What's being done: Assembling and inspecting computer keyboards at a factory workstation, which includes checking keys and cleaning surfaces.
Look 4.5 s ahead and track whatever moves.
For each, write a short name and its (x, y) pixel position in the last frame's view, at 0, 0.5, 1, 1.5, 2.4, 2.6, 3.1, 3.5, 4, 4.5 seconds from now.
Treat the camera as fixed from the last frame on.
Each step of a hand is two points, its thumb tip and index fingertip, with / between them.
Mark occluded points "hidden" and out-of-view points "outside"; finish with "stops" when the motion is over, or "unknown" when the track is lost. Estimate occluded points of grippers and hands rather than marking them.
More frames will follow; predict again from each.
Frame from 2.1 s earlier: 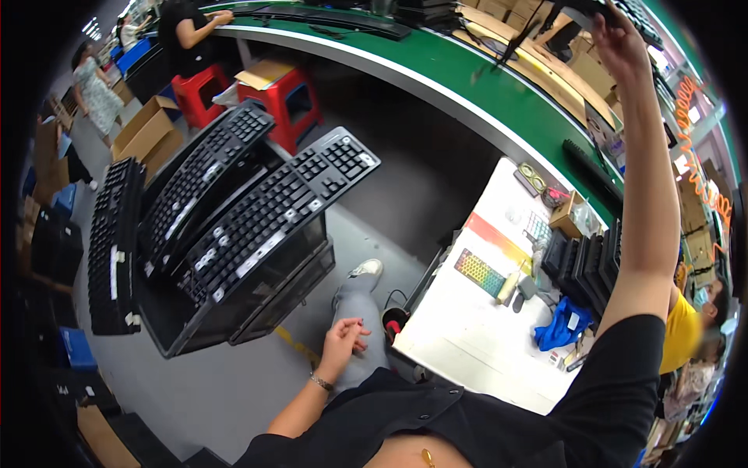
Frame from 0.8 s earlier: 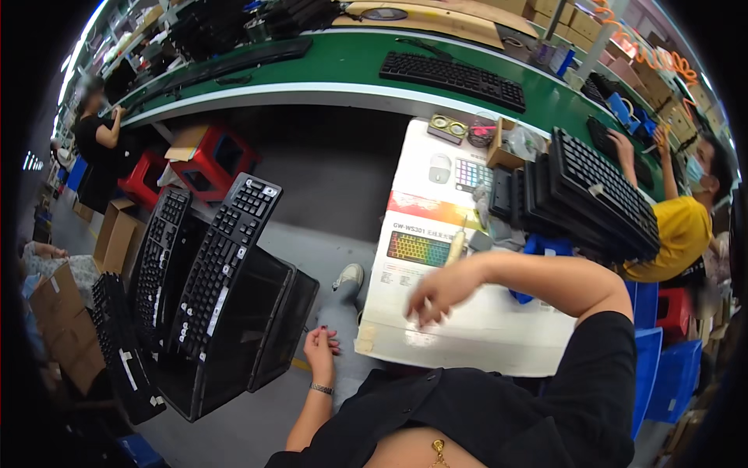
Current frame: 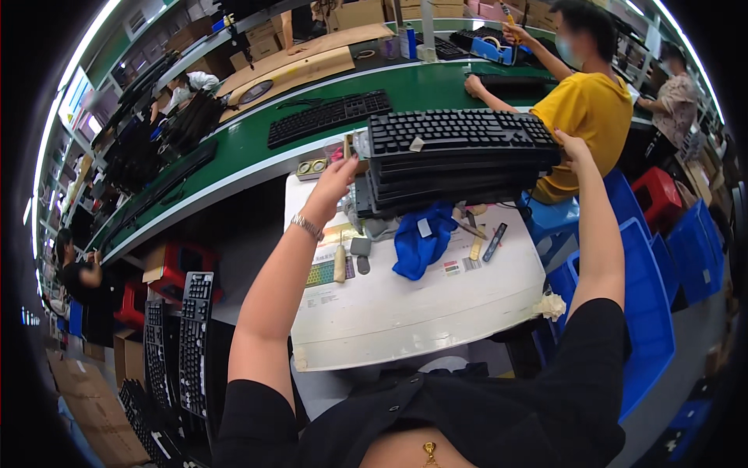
black keyboard: (464, 133) (466, 132) (518, 82) (506, 303) (400, 354) (384, 365) (371, 374) (377, 372) (427, 354) (430, 353)
small white sticker: (417, 144) (419, 143) (479, 114) (387, 352) (349, 356) (360, 365) (477, 321) (550, 282) (554, 296) hidden
left hand: (355, 163)/(357, 165) (368, 135)/(376, 134) (401, 93)/(393, 67) (311, 304)/(335, 277) (358, 372)/(341, 351) (360, 379)/(352, 365) (360, 385)/(356, 373) (360, 388)/(358, 377) stops
right hand: (558, 125)/(559, 125) (558, 119)/(552, 114) (632, 117)/(626, 104) (680, 264)/(668, 241) (527, 266)/(536, 265) (413, 330)/(415, 320) (405, 339)/(396, 337) (573, 253)/(574, 250) (565, 285)/(569, 286) (569, 290)/(580, 286)

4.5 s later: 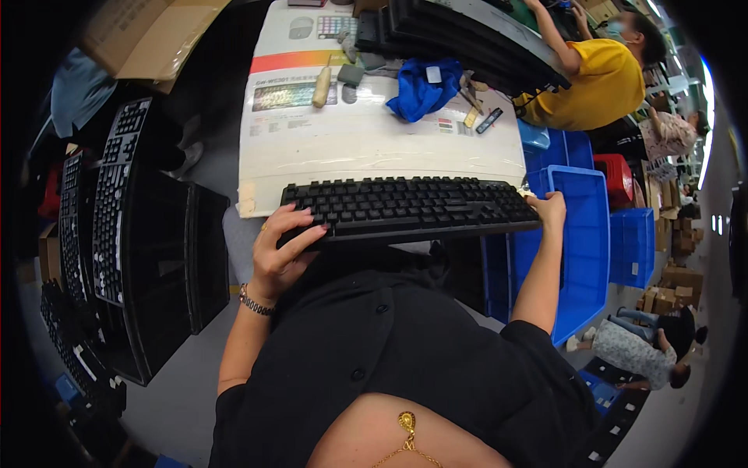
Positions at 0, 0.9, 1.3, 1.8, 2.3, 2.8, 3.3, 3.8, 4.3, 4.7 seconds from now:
black keyboard: (415, 208) (389, 188) (398, 185) (393, 182) (378, 177) (373, 173) stops
gray square pad: (349, 75) (349, 75) (349, 75) (349, 75) (352, 82) (351, 143) (344, 142) stops
left hand: (321, 242)/(325, 228) (335, 208)/(345, 188) (375, 210)/(388, 182) (382, 206)/(389, 186) (388, 199)/(389, 180) (394, 191)/(390, 170) stops
right hand: (535, 199)/(545, 201) (392, 168)/(393, 164) (392, 171)/(390, 170) (375, 87)/(382, 85) (363, 96)/(355, 74) (373, 159)/(342, 135) stops

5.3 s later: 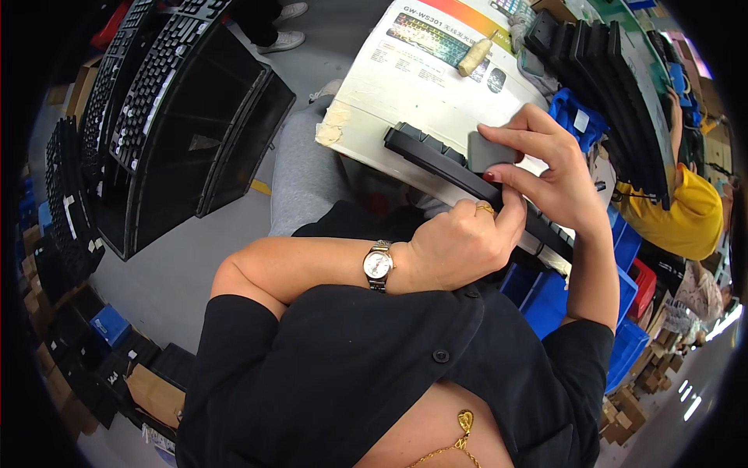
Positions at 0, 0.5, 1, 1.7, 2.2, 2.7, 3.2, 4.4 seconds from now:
black keyboard: (482, 187) (481, 188) (482, 190) (483, 184) (498, 191) (504, 194) (496, 191) (519, 212)
gray square pad: (492, 151) (491, 152) (493, 154) (497, 151) (535, 131) (517, 114) stops
left hand: (496, 211)/(508, 189) (497, 210)/(507, 189) (495, 209)/(506, 191) (497, 210)/(506, 191) (488, 210)/(513, 188) (487, 208)/(514, 186) (488, 213)/(511, 192) (479, 211)/(502, 190)

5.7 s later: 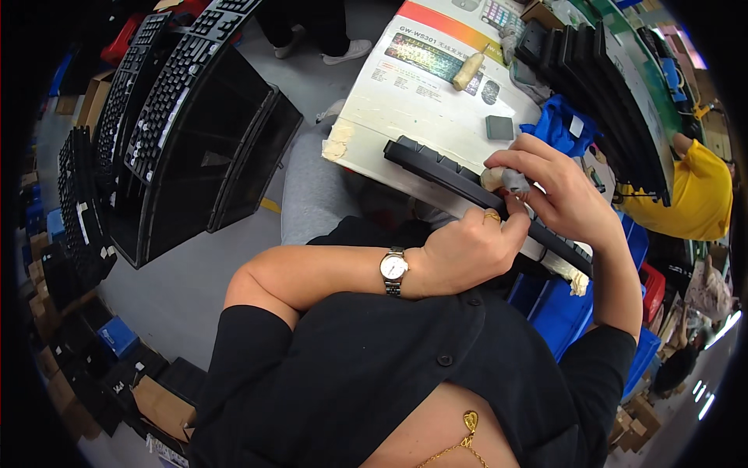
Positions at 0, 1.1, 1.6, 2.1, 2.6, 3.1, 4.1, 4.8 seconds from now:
black keyboard: (489, 197) (493, 198) (497, 196) (495, 192) (490, 181) (489, 191) (487, 199) (490, 199)
gray cloth-wrapped tool: (504, 180) (476, 171) (496, 178) (474, 162) (499, 127) (519, 129) (468, 176) (496, 188)
left hand: (502, 222)/(507, 205) (502, 225)/(514, 210) (494, 220)/(511, 200) (494, 215)/(516, 192) (492, 203)/(514, 177) (497, 213)/(513, 191) (499, 232)/(502, 214) (502, 224)/(506, 205)
right hand: (523, 193)/(495, 164) (496, 180)/(479, 163) (502, 180)/(485, 164) (485, 161)/(467, 146) (497, 136)/(490, 112) (507, 146)/(497, 117) (495, 181)/(464, 159) (513, 185)/(483, 166)

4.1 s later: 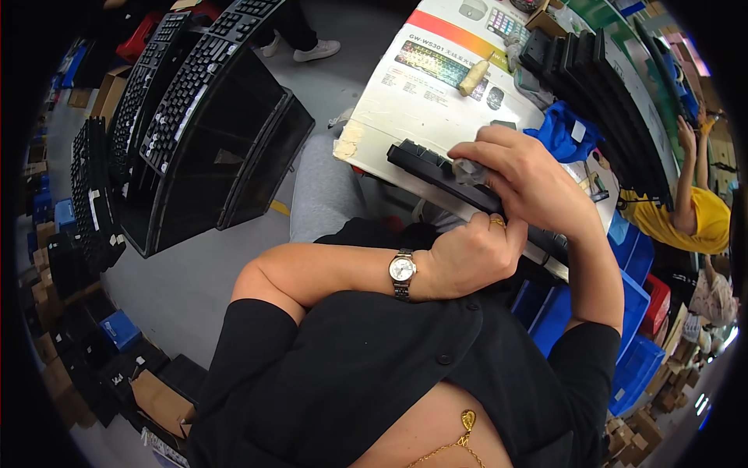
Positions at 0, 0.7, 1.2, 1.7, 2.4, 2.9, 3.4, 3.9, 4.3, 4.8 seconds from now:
black keyboard: (489, 199) (492, 199) (493, 196) (488, 189) (494, 198) (500, 206) (508, 207) (498, 216) (495, 221) (501, 224)
gray cloth-wrapped tool: (469, 171) (496, 182) (482, 167) (459, 146) (507, 181) (543, 152) (514, 77) stops
left hand: (500, 231)/(504, 213) (503, 223)/(508, 204) (504, 223)/(508, 202) (505, 219)/(510, 198) (504, 216)/(510, 198) (499, 218)/(517, 198) (491, 215)/(511, 195) (425, 166)/(428, 150) (440, 194)/(445, 166) (475, 208)/(476, 179)
right hand: (496, 180)/(466, 157) (514, 184)/(484, 165) (494, 164)/(466, 147) (490, 159)/(466, 141) (521, 178)/(502, 161) (553, 158)/(546, 141) (539, 243)/(545, 198) (531, 258)/(535, 223) stops

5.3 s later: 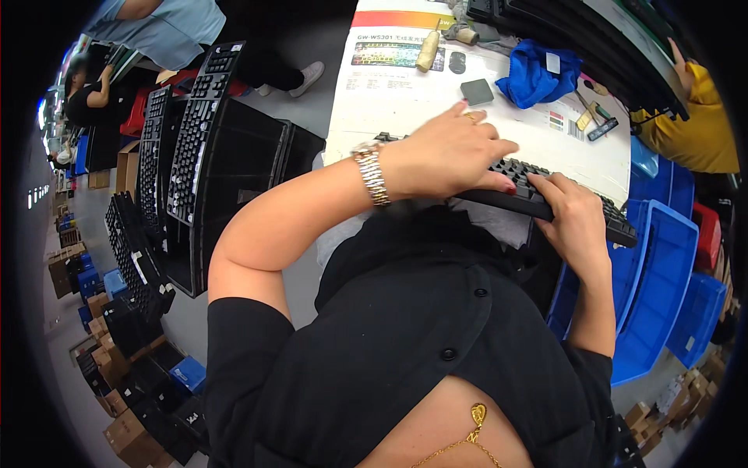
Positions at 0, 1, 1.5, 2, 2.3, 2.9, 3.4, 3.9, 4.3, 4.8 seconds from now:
black keyboard: (505, 187) (487, 169) (484, 173) (483, 171) (487, 168) (493, 166) (490, 171) (494, 167) (500, 170) (490, 156)
left hand: (504, 187)/(504, 146) (371, 130)/(377, 102) (374, 147)/(382, 102) (310, 127)/(306, 113) (380, 118)/(385, 110) (467, 148)/(451, 133) (434, 156)/(432, 132) (447, 127)/(446, 100) (490, 157)/(486, 120) (389, 126)/(387, 90)
right hand: (545, 218)/(536, 177) (546, 209)/(538, 173) (547, 210)/(537, 174) (544, 206)/(537, 171) (546, 200)/(540, 167) (545, 193)/(540, 163) (543, 203)/(537, 169) (541, 195)/(538, 164) (542, 193)/(539, 163) (540, 188)/(540, 160)

